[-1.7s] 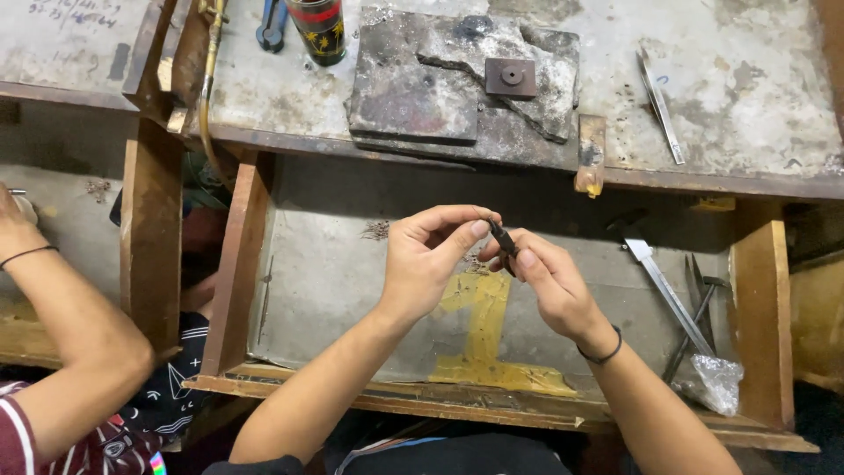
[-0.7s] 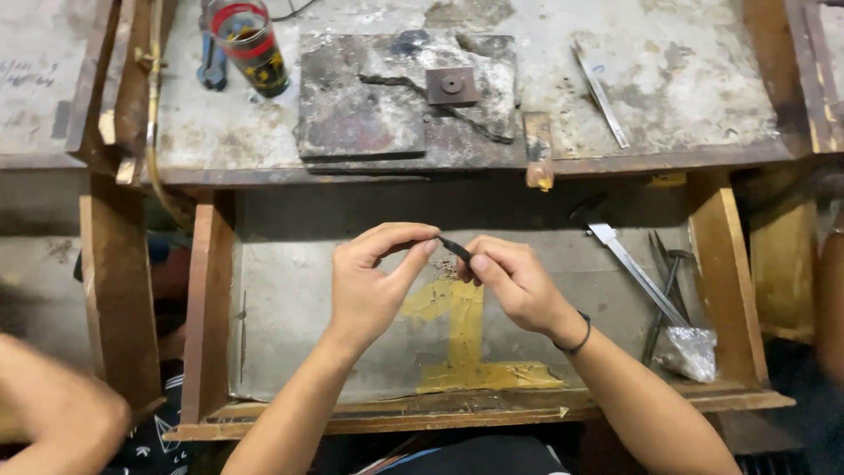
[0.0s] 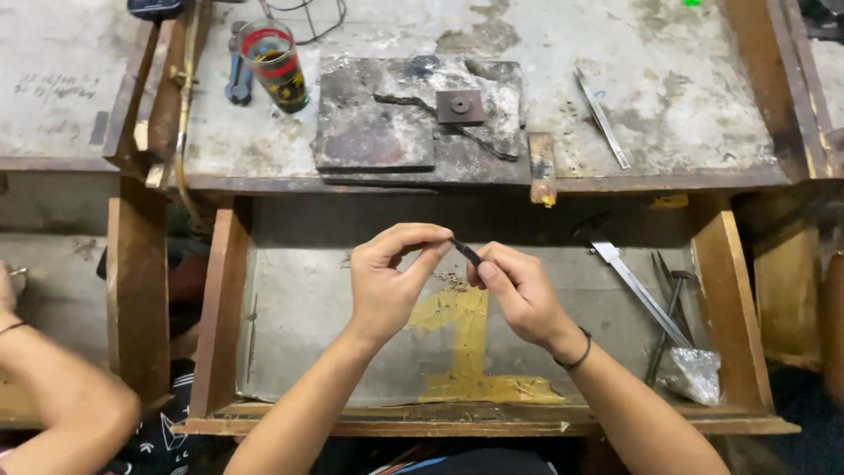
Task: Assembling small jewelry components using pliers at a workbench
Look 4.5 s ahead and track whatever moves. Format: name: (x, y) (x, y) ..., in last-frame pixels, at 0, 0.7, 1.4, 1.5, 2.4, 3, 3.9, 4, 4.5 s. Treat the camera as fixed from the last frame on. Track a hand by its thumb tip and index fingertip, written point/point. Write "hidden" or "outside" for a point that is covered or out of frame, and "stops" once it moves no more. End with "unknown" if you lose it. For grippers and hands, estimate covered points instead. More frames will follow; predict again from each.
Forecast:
small black pliers: (470, 255) (471, 248) (515, 238) (510, 237) (491, 251) (475, 272) (485, 299) (492, 302) (539, 335)
tiny metal jewelry piece: (451, 239) (448, 232) (479, 261) (478, 260) (472, 263) (455, 261) (471, 285) (481, 289) (538, 323)
left hand: (449, 242)/(445, 236) (445, 238)/(448, 236) (476, 261)/(477, 253) (475, 263)/(475, 254) (471, 267)/(472, 261) (451, 263)/(455, 249) (469, 288)/(472, 281) (474, 292)/(476, 285) (533, 325)/(534, 319)
right hand: (481, 259)/(478, 291) (483, 257)/(488, 283) (481, 267)/(486, 250) (480, 263)/(489, 260) (502, 251)/(490, 289) (486, 273)/(498, 306) (495, 291)/(511, 325) (506, 302)/(516, 338) (551, 330)/(551, 366)

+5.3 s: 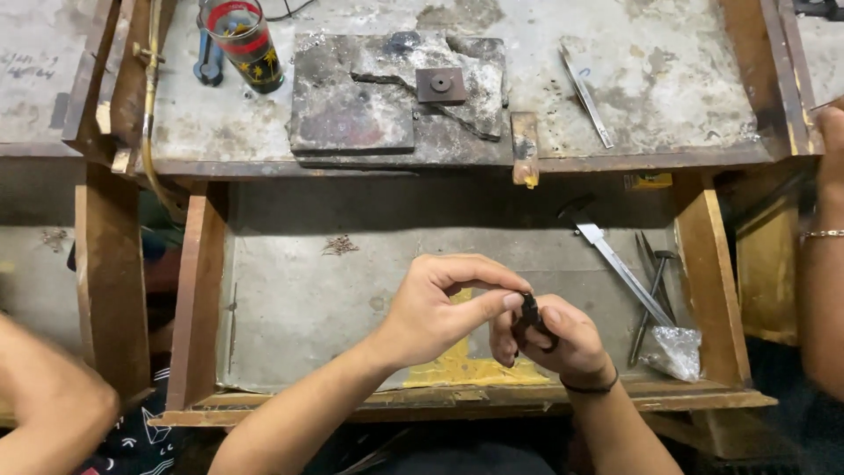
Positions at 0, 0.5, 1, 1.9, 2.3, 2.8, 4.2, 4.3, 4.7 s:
small black pliers: (529, 311) (544, 314) (549, 305) (549, 293) (551, 297) (553, 299) (542, 298) (539, 297) (528, 301)
tiny metal jewelry piece: (525, 296) (550, 297) (546, 290) (541, 282) (541, 287) (545, 290) (530, 289) (525, 289) (507, 293)
left hand: (513, 298)/(520, 287) (540, 301)/(551, 286) (537, 293)/(546, 283) (531, 288)/(537, 278) (533, 291)/(539, 282) (535, 294)/(543, 284) (519, 295)/(527, 286) (516, 294)/(521, 285) (499, 296)/(503, 287)
right hand: (547, 307)/(551, 345) (562, 314)/(558, 352) (569, 307)/(545, 335) (553, 302)/(552, 322) (555, 309)/(550, 324) (553, 308)/(550, 327) (544, 310)/(539, 325) (539, 307)/(537, 322) (524, 310)/(526, 327)

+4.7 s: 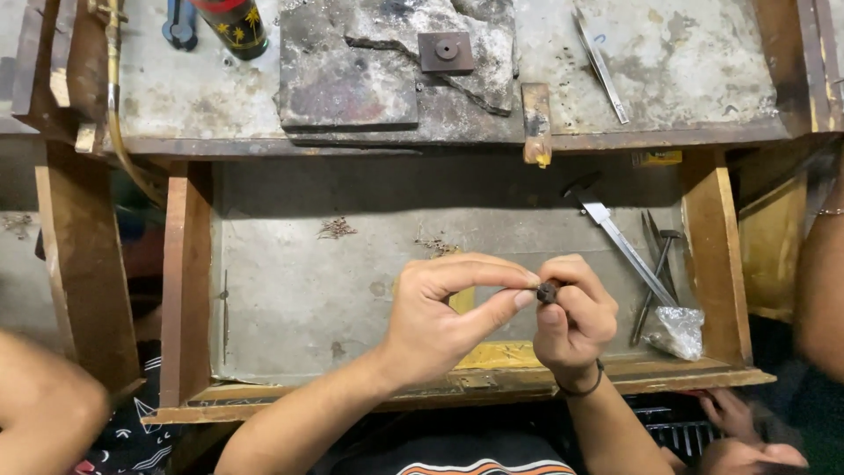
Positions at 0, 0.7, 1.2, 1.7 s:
small black pliers: (547, 292) (484, 285) (497, 301) (504, 305)
tiny metal jewelry piece: (535, 289) (467, 258) (475, 280) (483, 283)
left hand: (525, 292)/(532, 283) (457, 261)/(460, 247) (467, 283)/(474, 274) (473, 286)/(480, 278)
right hand: (545, 302)/(542, 317) (499, 293)/(497, 327) (507, 303)/(520, 333) (514, 300)/(525, 338)

